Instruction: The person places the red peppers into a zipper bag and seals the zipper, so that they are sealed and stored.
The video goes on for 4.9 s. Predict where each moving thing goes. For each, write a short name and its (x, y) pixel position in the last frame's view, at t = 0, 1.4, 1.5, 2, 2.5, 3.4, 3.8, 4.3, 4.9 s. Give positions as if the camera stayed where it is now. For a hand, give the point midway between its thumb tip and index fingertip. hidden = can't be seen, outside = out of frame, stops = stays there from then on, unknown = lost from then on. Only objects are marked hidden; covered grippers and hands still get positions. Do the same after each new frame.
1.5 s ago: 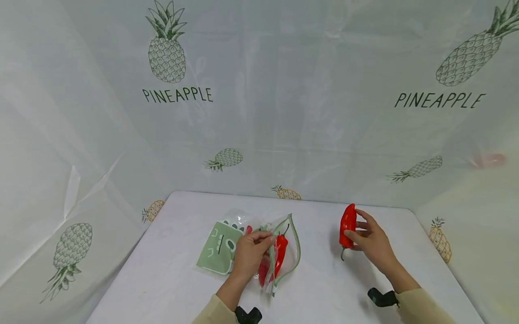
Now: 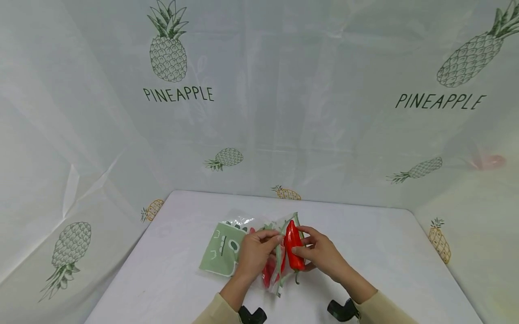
clear zipper bag with green dinosaur print: (252, 249) (250, 256) (250, 256) (250, 259) (252, 260) (262, 247) (271, 238) stops
red pepper: (294, 246) (285, 258) (285, 259) (286, 264) (289, 270) (288, 265) stops
left hand: (284, 238) (280, 241) (280, 242) (283, 251) (288, 258) (288, 259) (288, 251) (279, 260) (250, 288)
right hand: (295, 241) (301, 229) (303, 226) (298, 224) (298, 234) (314, 226) (326, 242) (327, 247) (327, 248)

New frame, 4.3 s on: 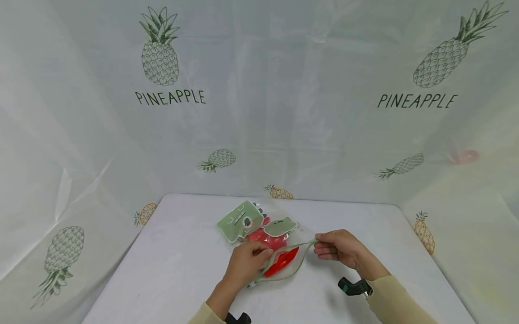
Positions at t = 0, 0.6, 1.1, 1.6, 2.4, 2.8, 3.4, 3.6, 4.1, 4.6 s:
clear zipper bag with green dinosaur print: (264, 238) (263, 239) (264, 240) (275, 237) (276, 232) (276, 232) (276, 230) (277, 230) stops
red pepper: (282, 262) (282, 262) (282, 263) (285, 259) (276, 253) (277, 252) (279, 252) (280, 253) (284, 252) (287, 254)
left hand: (273, 257) (245, 285) (252, 292) (244, 273) (238, 263) (239, 266) (242, 265) (244, 266) (249, 268) (252, 270)
right hand: (318, 243) (318, 243) (319, 244) (330, 266) (320, 266) (321, 267) (321, 259) (314, 259) (274, 265) (253, 266)

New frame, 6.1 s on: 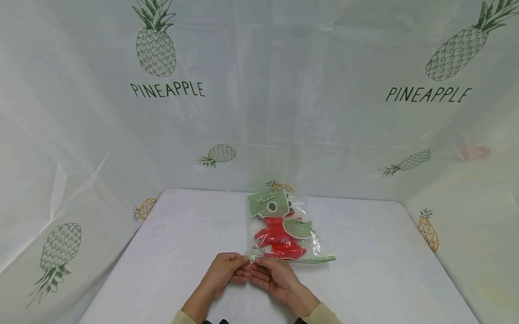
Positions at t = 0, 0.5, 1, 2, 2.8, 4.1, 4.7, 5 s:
red pepper: (286, 253) (285, 253) (285, 253) (283, 252) (280, 252) (276, 252) stops
left hand: (250, 266) (249, 263) (248, 263) (244, 261) (241, 260) (237, 259) stops
right hand: (254, 265) (256, 264) (257, 263) (261, 263) (265, 263) (271, 265) (275, 266) (278, 267)

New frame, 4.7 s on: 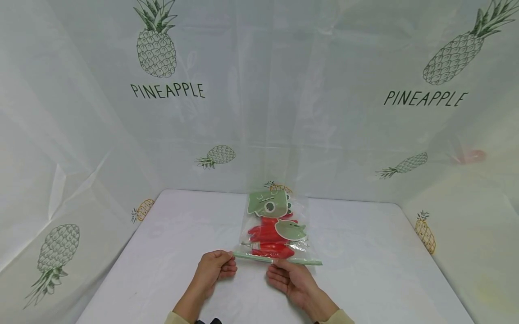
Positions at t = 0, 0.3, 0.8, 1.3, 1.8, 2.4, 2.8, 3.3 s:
left hand: (234, 260) (233, 260) (231, 259) (231, 259) (230, 259) (228, 259) (228, 268) (228, 276)
right hand: (274, 267) (277, 268) (285, 268) (293, 269) (299, 269) (310, 269) (313, 275) (314, 281)

